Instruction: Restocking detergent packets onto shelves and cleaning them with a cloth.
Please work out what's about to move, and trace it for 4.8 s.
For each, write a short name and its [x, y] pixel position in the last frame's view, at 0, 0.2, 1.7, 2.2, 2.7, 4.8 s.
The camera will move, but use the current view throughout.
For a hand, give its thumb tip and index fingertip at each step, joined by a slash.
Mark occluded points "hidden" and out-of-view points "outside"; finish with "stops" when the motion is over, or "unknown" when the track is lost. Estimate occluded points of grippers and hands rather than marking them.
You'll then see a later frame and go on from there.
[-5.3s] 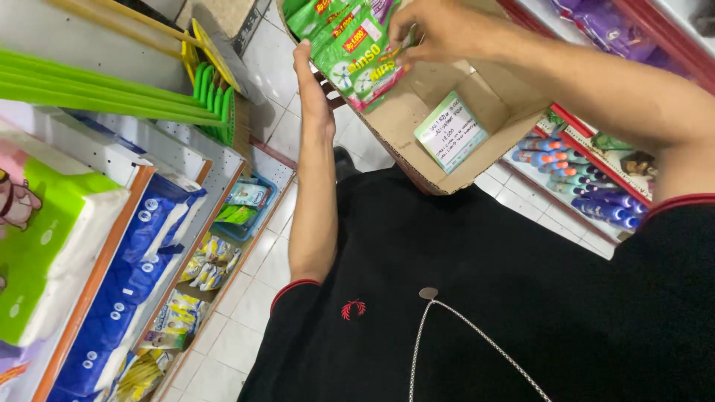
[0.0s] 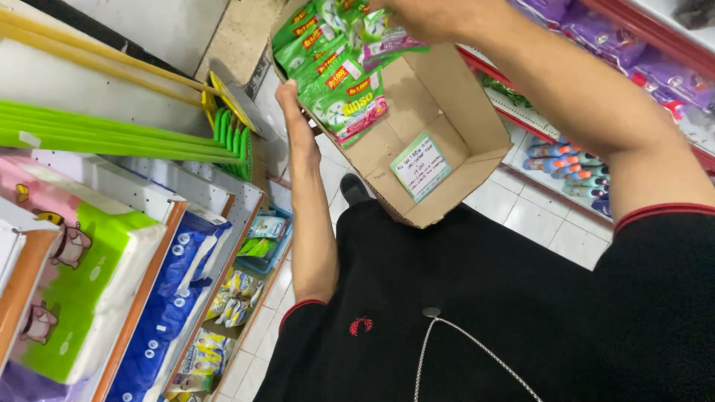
cardboard box of green Rinso sachets: [391, 100] [384, 110] [329, 73] [339, 62] [369, 48] [359, 86]
green and purple Rinso sachet: [391, 36] [368, 53] hidden hidden outside hidden
left hand: [286, 89]/[298, 83] [280, 88]/[298, 82] [219, 92]/[242, 85] [242, 87]/[255, 76] [261, 50]/[282, 39] [249, 35]/[283, 28]
right hand: [401, 21]/[393, 20] [374, 41]/[352, 44] unknown

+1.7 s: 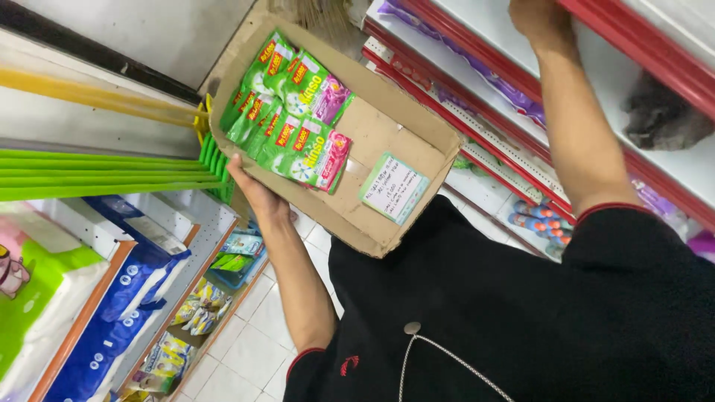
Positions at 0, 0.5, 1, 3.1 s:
cardboard box of green Rinso sachets: [335, 134] [347, 122] [376, 114] [363, 151]
left hand: [228, 147]/[251, 136] [251, 143]/[265, 126] [274, 111]/[294, 98] [264, 99]/[296, 89]

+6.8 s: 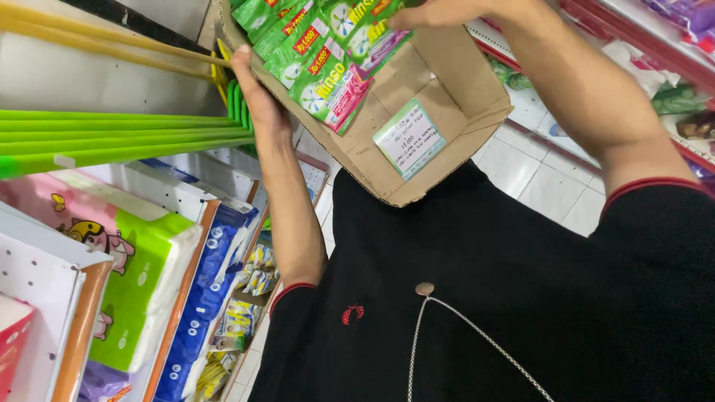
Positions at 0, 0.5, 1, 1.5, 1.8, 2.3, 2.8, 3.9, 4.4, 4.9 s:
cardboard box of green Rinso sachets: [366, 84] [362, 89] [345, 113] [375, 136] [380, 136] [390, 142] [389, 143] [418, 98] [425, 118] [550, 147]
green and purple Rinso sachet: hidden hidden [418, 34] [418, 34] [418, 34] [430, 32] [435, 34] [451, 66] [492, 133] [692, 178]
left hand: [238, 53]/[266, 34] [236, 66]/[258, 45] [258, 148]/[267, 131] [316, 170]/[314, 153] [321, 163]/[321, 148] [329, 163]/[330, 157] [329, 160]/[330, 155] [329, 109]/[338, 98] [331, 109]/[350, 100] [471, 93]/[469, 82]

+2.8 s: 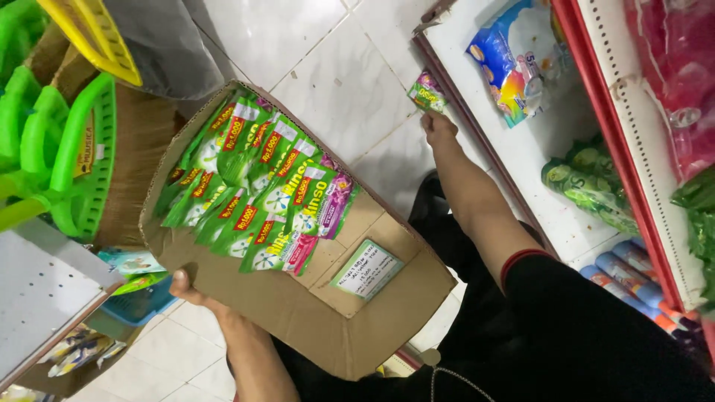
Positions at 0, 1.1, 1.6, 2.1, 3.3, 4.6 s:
cardboard box of green Rinso sachets: [296, 229] [340, 289] [334, 348] outside outside [510, 375]
green and purple Rinso sachet: [427, 94] outside outside outside outside outside
left hand: [173, 268]/[190, 225] [130, 324]/[174, 255] [104, 400]/[182, 324] outside/[424, 358] [579, 370]/[566, 343] [556, 362]/[543, 344]
right hand: [434, 108]/[434, 117] outside outside outside outside outside/[469, 386]

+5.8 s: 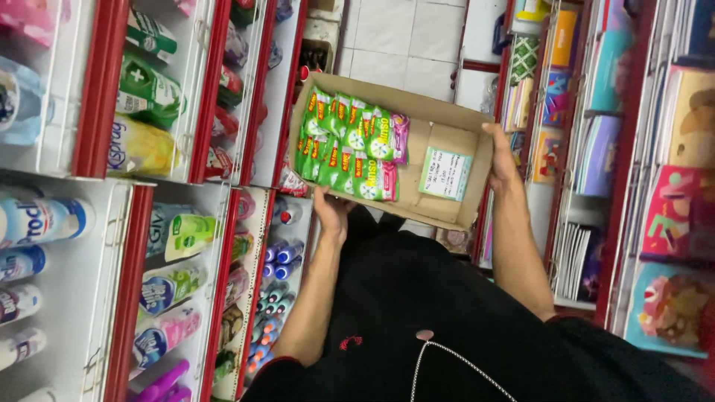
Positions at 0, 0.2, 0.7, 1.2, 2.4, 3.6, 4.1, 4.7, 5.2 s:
cardboard box of green Rinso sachets: [391, 151] [402, 138] [428, 101] [426, 144] [340, 253] [307, 243] [313, 225] [321, 191] [341, 149]
green and purple Rinso sachet: [388, 135] [397, 126] [424, 92] [423, 130] [341, 241] [315, 236] [323, 220] [329, 176] hidden
left hand: [324, 183]/[335, 176] [331, 158]/[343, 155] [353, 103]/[360, 107] [355, 158]/[364, 157] [298, 291]/[306, 287] [280, 263]/[277, 253] [279, 235]/[272, 229] [300, 224]/[296, 228] [327, 171]/[329, 171]
right hand: [486, 128]/[479, 129] [491, 129]/[483, 130] [522, 120]/[513, 120] [525, 141]/[519, 137] [406, 216]/[394, 205] [363, 265]/[354, 245] [372, 254]/[367, 234] [363, 202]/[360, 191] [372, 152]/[375, 149]

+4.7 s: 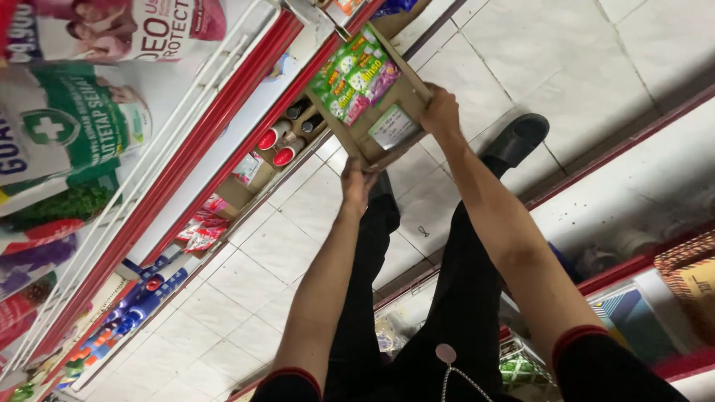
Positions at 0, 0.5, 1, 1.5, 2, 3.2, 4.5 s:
cardboard box of green Rinso sachets: [369, 95] [383, 21] [398, 13] [351, 52] stops
cardboard box of blue Wings packets: [400, 7] [400, 7] [400, 7] outside [391, 1] [420, 131] outside
blue Wings detergent packet: hidden hidden hidden hidden hidden [393, 87] outside
left hand: [358, 154]/[350, 152] [370, 63]/[373, 62] [372, 58]/[388, 56] [323, 251]/[323, 239] [301, 306]/[302, 297] [400, 142]/[385, 127] outside
right hand: [428, 102]/[420, 84] [431, 14]/[434, 6] [440, 8]/outside outside [411, 48]/[414, 29] [425, 171]/[446, 152] [499, 50]/[523, 26]

